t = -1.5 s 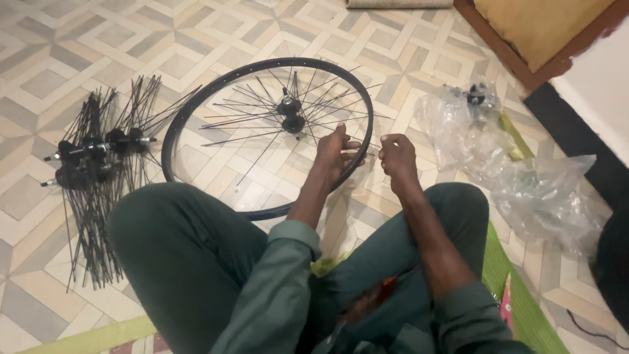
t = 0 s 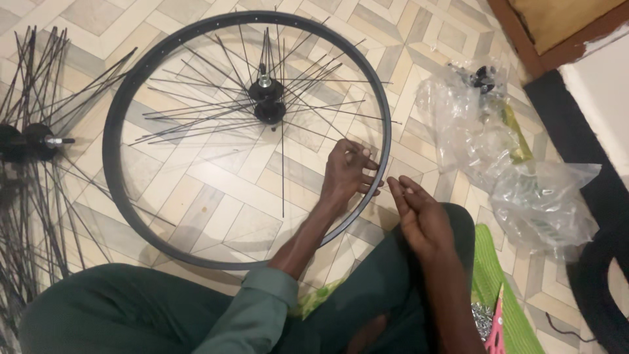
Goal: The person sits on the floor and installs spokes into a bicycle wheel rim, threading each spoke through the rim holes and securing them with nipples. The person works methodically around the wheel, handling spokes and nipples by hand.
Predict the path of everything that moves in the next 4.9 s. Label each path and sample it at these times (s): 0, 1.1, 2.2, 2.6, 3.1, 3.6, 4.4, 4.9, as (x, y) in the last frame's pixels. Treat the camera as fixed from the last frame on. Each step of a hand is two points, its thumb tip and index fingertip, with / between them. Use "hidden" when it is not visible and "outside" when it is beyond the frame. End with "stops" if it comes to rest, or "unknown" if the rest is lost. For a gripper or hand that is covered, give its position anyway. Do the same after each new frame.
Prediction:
black bicycle wheel rim: (247, 140) (245, 134) (247, 134) (250, 136) (258, 142) (267, 143) (276, 135) (280, 136)
left hand: (368, 148)/(362, 151) (368, 143)/(363, 145) (370, 146)/(363, 148) (371, 144)/(366, 148) (373, 160)/(369, 156) (296, 100)/(294, 93) (271, 138)/(265, 127) (254, 101)/(277, 103)
right hand: (408, 193)/(400, 181) (399, 169)/(398, 166) (402, 159)/(393, 163) (402, 162)/(396, 164) (378, 172)/(381, 169) (378, 173)/(382, 154) (387, 147)/(386, 131) (392, 148)/(392, 131)

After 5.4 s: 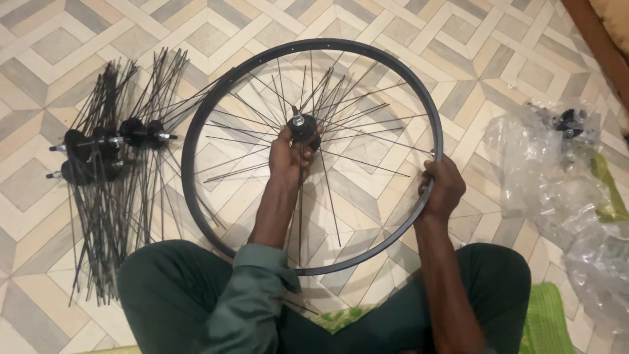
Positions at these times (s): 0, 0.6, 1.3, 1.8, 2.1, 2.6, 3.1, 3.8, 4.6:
black bicycle wheel rim: (313, 156) (307, 163) (311, 160) (299, 158) (294, 156) stops
left hand: (285, 121)/(307, 115) (298, 153)/(303, 150) (400, 182)/(395, 184) (405, 177)/(399, 181) (402, 172)/(396, 177) (398, 171)/(393, 177) stops
right hand: (431, 162)/(428, 155) (424, 165)/(422, 159) (438, 159)/(435, 156) (451, 205)/(449, 195) (440, 196)/(439, 188) (441, 197)/(439, 191) (417, 192)/(424, 188) stops

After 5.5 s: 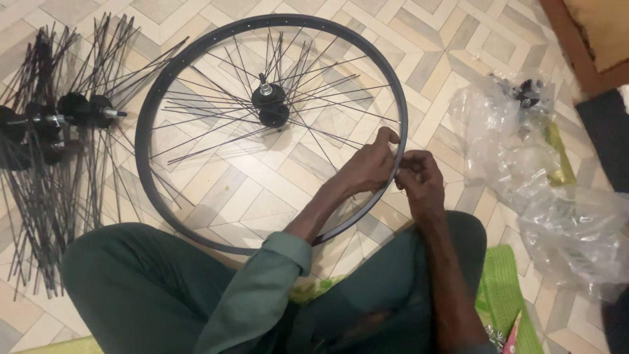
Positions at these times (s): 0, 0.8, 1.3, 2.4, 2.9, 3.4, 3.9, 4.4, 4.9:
black bicycle wheel rim: (271, 135) (287, 146) (285, 151) (285, 155) (279, 152) (275, 147) (269, 132) (256, 123) (257, 123)
left hand: (395, 158)/(393, 142) (405, 168)/(403, 144) (404, 171)/(405, 145) (396, 175)/(400, 150) (392, 173)/(394, 148) (361, 198)/(357, 198) (365, 154)/(366, 155) (358, 151)/(358, 151) (356, 144)/(350, 143)
right hand: (398, 169)/(400, 162) (406, 178)/(408, 171) (404, 183)/(407, 172) (402, 189)/(406, 175) (393, 184)/(395, 177) (398, 163)/(397, 159) (417, 178)/(404, 168) (395, 167)/(395, 165) (381, 163)/(383, 156)

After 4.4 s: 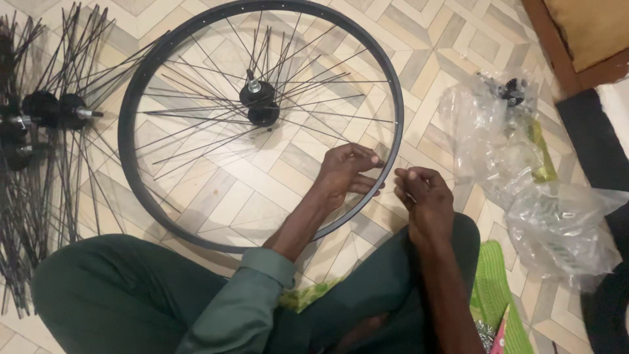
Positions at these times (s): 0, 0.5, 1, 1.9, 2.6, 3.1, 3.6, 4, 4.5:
black bicycle wheel rim: (260, 126) (262, 126) (259, 126) (262, 126) (272, 132) (272, 134) (275, 135) (275, 135) (282, 134)
left hand: (376, 157)/(373, 156) (374, 150)/(365, 148) (372, 147)/(362, 147) (374, 148)/(360, 143) (400, 159)/(404, 130) (399, 157)/(398, 126) (396, 158)/(402, 131) (400, 164)/(403, 131) (322, 121)/(325, 110)
right hand: (413, 174)/(411, 171) (400, 171)/(401, 162) (391, 173)/(395, 170) (392, 170)/(394, 166) (400, 175)/(403, 165) (400, 177)/(402, 168) (402, 177)/(403, 170) (403, 178)/(404, 171) (403, 180)/(408, 167)

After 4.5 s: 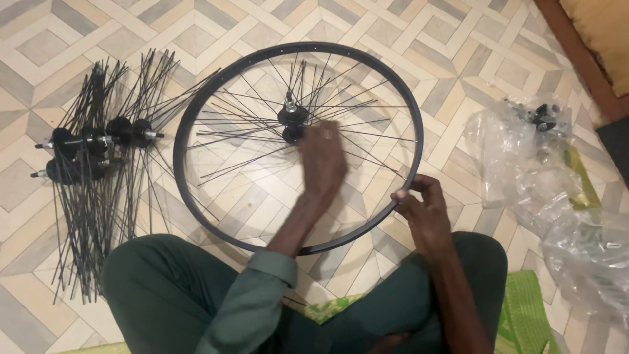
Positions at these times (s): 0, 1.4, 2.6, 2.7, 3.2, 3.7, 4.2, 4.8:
black bicycle wheel rim: (298, 148) (300, 151) (301, 154) (303, 153) (299, 151) (293, 150) (294, 146) (287, 139)
handful of silver spoke nipples: hidden hidden hidden hidden hidden hidden (523, 260) (419, 188)
left hand: (332, 138)/(335, 128) (314, 155)/(313, 160) (404, 193)/(406, 189) (402, 193)/(408, 189) (405, 182)/(411, 178) (400, 180)/(401, 170) (398, 178)/(399, 169) (390, 170)/(386, 163)
right hand: (406, 191)/(412, 180) (411, 174)/(419, 160) (419, 163)/(426, 155) (423, 161)/(431, 154) (512, 320)/(528, 307) (494, 350)/(498, 343) (538, 264)/(533, 252) (416, 187)/(419, 179)

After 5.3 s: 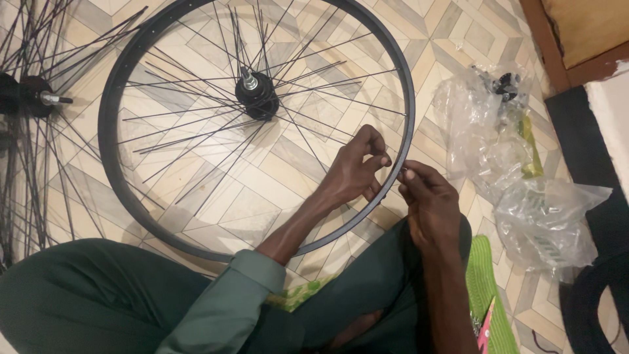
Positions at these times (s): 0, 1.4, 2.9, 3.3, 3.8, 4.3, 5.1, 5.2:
handful of silver spoke nipples: (411, 176) (421, 173) hidden hidden hidden hidden (419, 190) (420, 190)
left hand: (387, 158)/(380, 149) (387, 160)/(379, 153) (386, 153)/(397, 131) (393, 163)/(392, 126) (392, 159)/(394, 123) (377, 151)/(370, 114) (380, 152)/(378, 154) (376, 150)/(376, 154)
right hand: (409, 172)/(406, 164) (401, 175)/(406, 170) (400, 172)/(400, 162) (399, 171)/(399, 163) (398, 172)/(400, 164) (399, 171)/(400, 164) (424, 174)/(420, 165) (422, 170)/(421, 163)

